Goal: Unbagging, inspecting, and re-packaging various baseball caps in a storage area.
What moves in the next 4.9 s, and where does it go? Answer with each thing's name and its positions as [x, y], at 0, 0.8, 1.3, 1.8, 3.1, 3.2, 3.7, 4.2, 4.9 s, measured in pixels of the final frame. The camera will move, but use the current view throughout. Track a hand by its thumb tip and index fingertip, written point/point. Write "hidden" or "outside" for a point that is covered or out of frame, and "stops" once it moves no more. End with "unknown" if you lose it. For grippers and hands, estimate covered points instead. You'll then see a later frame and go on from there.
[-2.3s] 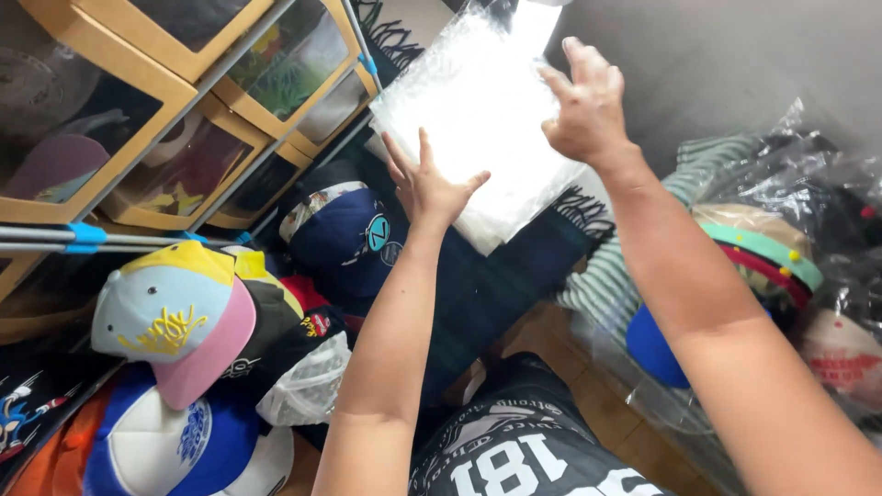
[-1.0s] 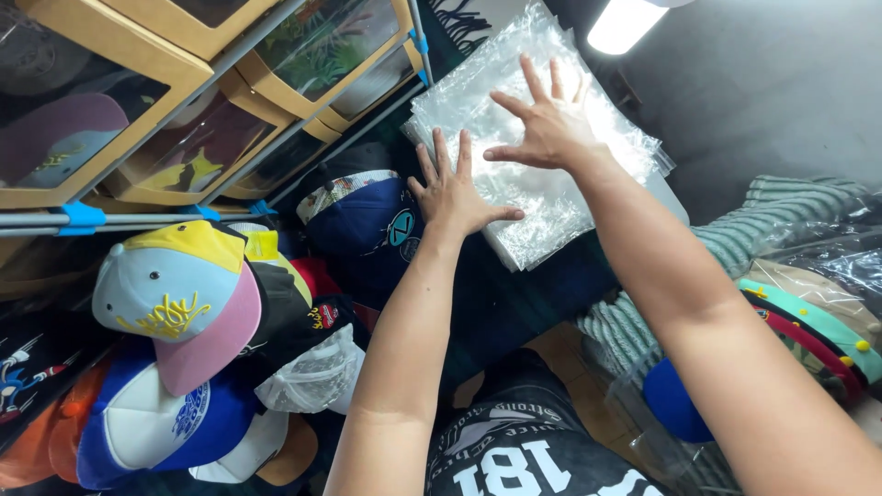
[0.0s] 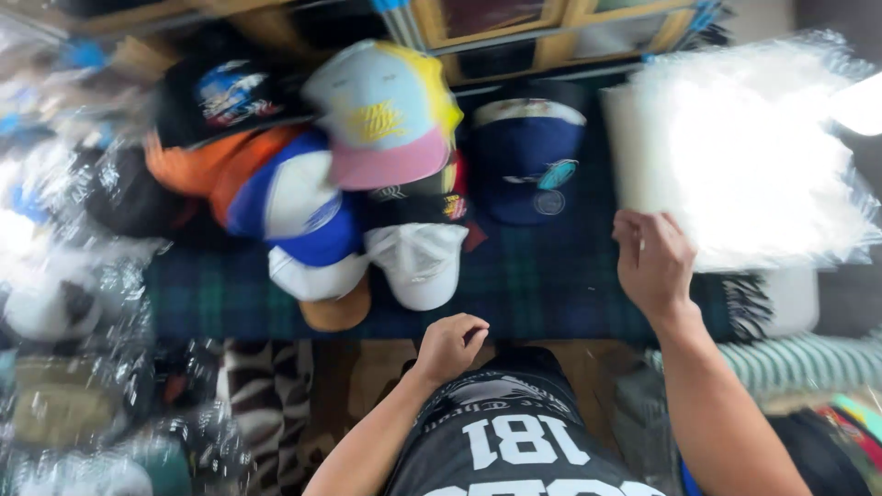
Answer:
black cap with orange PROF lettering: hidden [99, 196] [99, 196] [99, 196] [91, 305] [103, 298] [81, 303] [369, 300] [539, 322]
clear plastic cap bag: hidden [96, 204] [96, 204] [96, 204] [94, 303] [101, 303] [68, 292] [304, 270] [478, 306]
black cap with red script logo: hidden [189, 204] [201, 200] [231, 189] [212, 169] stops
left hand: [488, 331]/[489, 331] [200, 279]/[197, 281] [201, 247]/[203, 244] [228, 226]/[215, 210] [77, 327]/[81, 328] [94, 322]/[80, 314] [53, 392]/[24, 266] [178, 249]/[180, 258] [356, 305]/[332, 319]
right hand: [613, 222]/[617, 217] [271, 340]/[270, 339] [265, 343]/[271, 339] [270, 347]/[276, 339] [176, 250]/[189, 253] [181, 303]/[198, 240] [216, 321]/[231, 324] [498, 303]/[495, 308] [636, 309]/[631, 317]

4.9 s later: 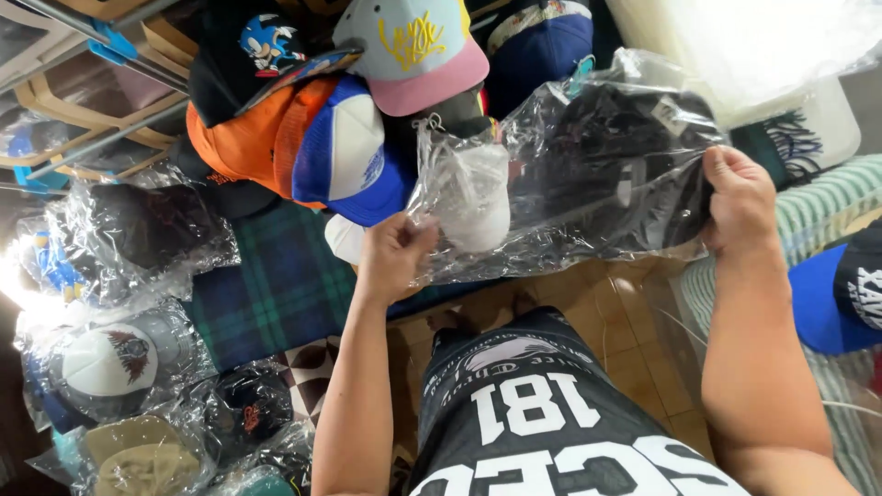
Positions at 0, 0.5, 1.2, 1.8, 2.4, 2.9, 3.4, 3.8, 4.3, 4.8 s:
black cap with orange PROF lettering: [634, 168] [599, 170] [584, 165] [548, 223] [552, 196] [549, 189] [569, 186] [576, 179] stops
clear plastic cap bag: [565, 179] [548, 186] [574, 196] [533, 204] [521, 210] [515, 214] [526, 207] [531, 202] [525, 200] [529, 195]
left hand: [438, 227]/[419, 248] [424, 251]/[420, 269] [517, 265]/[508, 248] [492, 272]/[476, 283] [466, 270]/[460, 274] [491, 235]/[437, 186] [443, 221]/[441, 218] [413, 226]/[429, 226] [406, 224]/[411, 226] [430, 223]/[431, 222]
right hand: [708, 148]/[703, 160] [669, 145]/[659, 152] [530, 190]/[528, 197] [537, 138]/[569, 153] [580, 197]/[616, 174] [565, 215]/[606, 172] [597, 199]/[627, 148] [611, 186]/[631, 137] [608, 190]/[627, 144] [609, 181]/[630, 139]

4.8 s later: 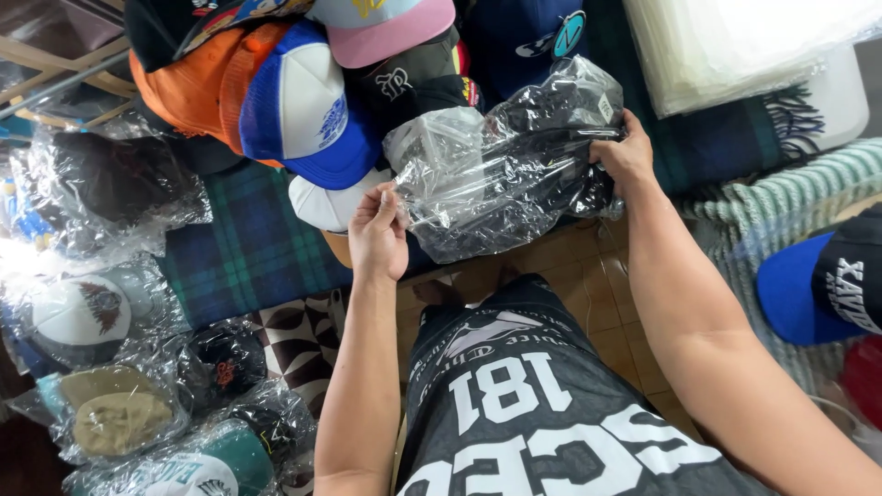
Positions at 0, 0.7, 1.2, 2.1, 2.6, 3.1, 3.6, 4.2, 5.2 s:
black cap with orange PROF lettering: [554, 152] [553, 153] [558, 152] [554, 155] [580, 149] [551, 171] [504, 256] [541, 260] [366, 217]
clear plastic cap bag: [503, 165] [498, 168] [503, 153] [506, 170] [536, 166] [491, 225] [473, 268] [541, 253] [529, 224]
left hand: [389, 190]/[390, 188] [368, 180]/[368, 183] [399, 182]/[396, 161] [455, 250]/[464, 204] [492, 255]/[499, 221] [533, 247]/[557, 228] [457, 247]/[467, 230] [487, 288]/[499, 273] [271, 254]/[263, 245]
right hand: [593, 156]/[620, 111] [583, 162]/[610, 120] [586, 163]/[623, 123] [578, 168]/[616, 126] [616, 156]/[653, 106] [605, 167]/[610, 116] [648, 145]/[591, 167] [623, 154]/[610, 168] [666, 185]/[655, 188]

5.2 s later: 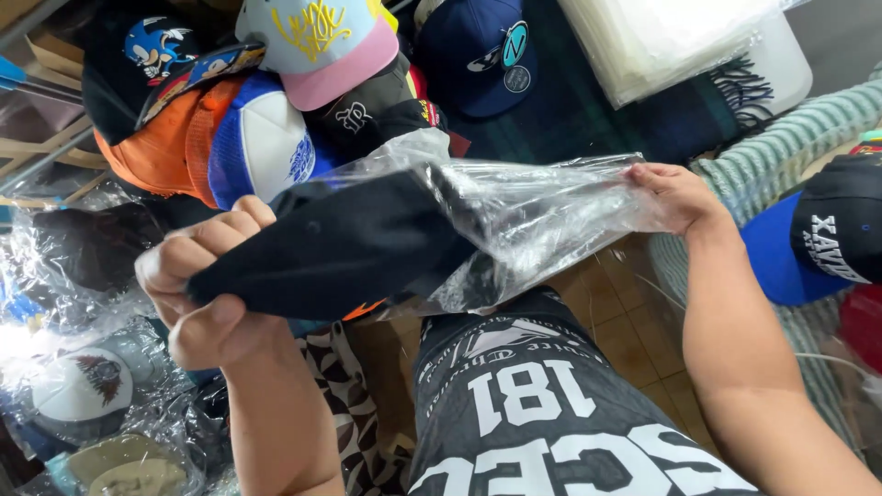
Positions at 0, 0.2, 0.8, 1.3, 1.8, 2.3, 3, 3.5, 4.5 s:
black cap with orange PROF lettering: [338, 248] [195, 303] [485, 60] stops
clear plastic cap bag: [510, 227] [495, 225] [516, 282] [555, 206] [514, 212] [529, 205] [520, 173] [493, 207] [473, 189]
left hand: [235, 300]/[229, 292] [50, 322]/[82, 248] [481, 39]/[484, 0] [566, 152]/[547, 162] [520, 275]/[529, 197] [501, 174]/[495, 135] [438, 161]/[435, 140] [372, 188]/[391, 164] [411, 248]/[372, 198]
right hand: [634, 169]/[625, 174] [632, 177]/[624, 188] [656, 216]/[647, 203] [646, 207]/[646, 189] [549, 194]/[539, 144] [596, 217]/[643, 220] [605, 164]/[603, 145] [587, 158]/[553, 143] [531, 136]/[535, 142]

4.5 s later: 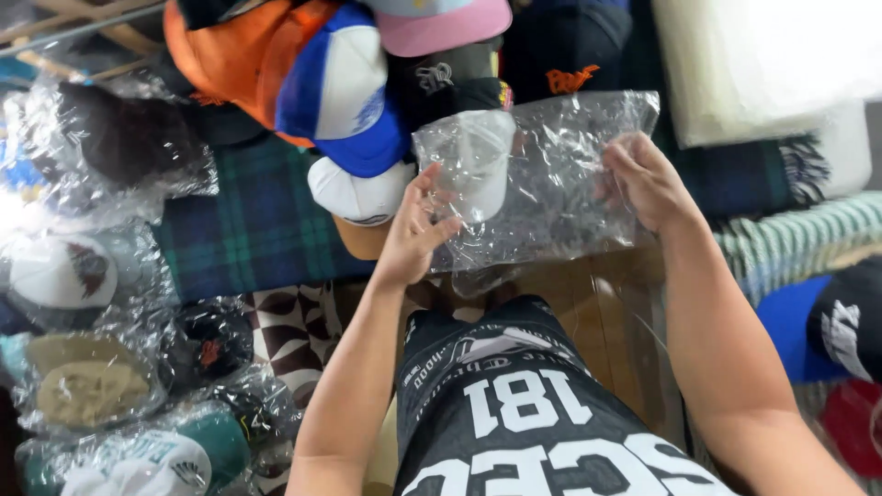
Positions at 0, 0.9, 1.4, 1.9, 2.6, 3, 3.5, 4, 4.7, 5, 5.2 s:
clear plastic cap bag: [537, 186] [400, 177] [433, 147] [559, 236] [803, 52] [724, 51] [723, 58] [730, 65] [765, 55] [771, 48] [771, 48]
left hand: [464, 227]/[436, 166] [242, 254]/[238, 235] [250, 216]/[231, 165] [435, 173]/[436, 145] outside [777, 28]/outside [781, 18]/outside [773, 76]/outside [786, 57]/outside [710, 111]/[712, 58] [584, 188]/[593, 170]
right hand: [607, 151]/[608, 157] [381, 150]/[378, 139] [453, 194]/[454, 191] [659, 226]/[673, 230] outside [790, 40]/[827, 24] outside outside [798, 4]/outside [785, 10]/outside [617, 143]/[634, 110]

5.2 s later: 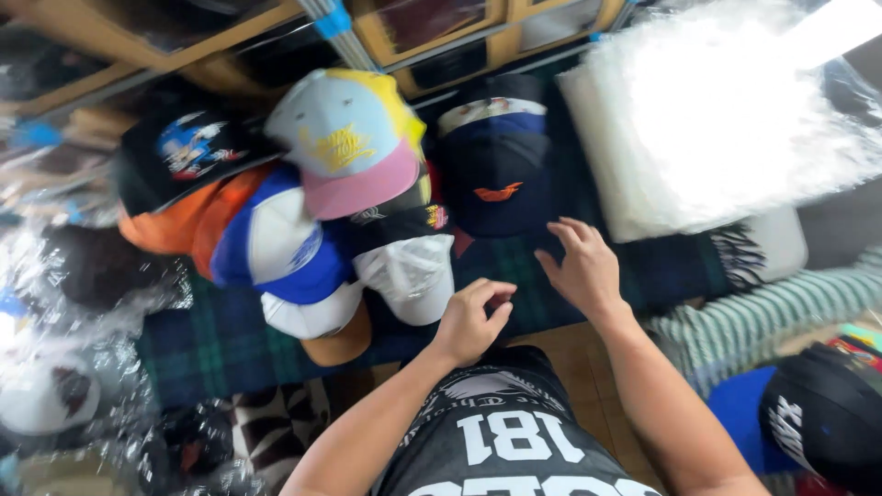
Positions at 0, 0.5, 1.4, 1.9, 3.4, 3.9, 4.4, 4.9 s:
black cap with orange emblem: [103, 269] [103, 269] [86, 268] [84, 382] [457, 329] [548, 264] [561, 263] [542, 276]
clear plastic cap bag: [109, 276] [109, 276] [78, 277] [76, 395] [388, 316] [518, 293] [536, 292] [521, 294]
left hand: [510, 304]/[517, 287] [302, 361]/[301, 356] [68, 304]/[63, 307] outside [210, 371]/[217, 330] [413, 347]/[408, 318] [429, 266]/[435, 253] [413, 269]/[417, 263]
right hand: [542, 254]/[553, 225] [490, 296]/[507, 267] [311, 365]/[315, 363] [125, 368]/[106, 371] [522, 319]/[521, 318] [615, 262]/[641, 236] [456, 249]/[447, 223] [453, 252]/[458, 244]

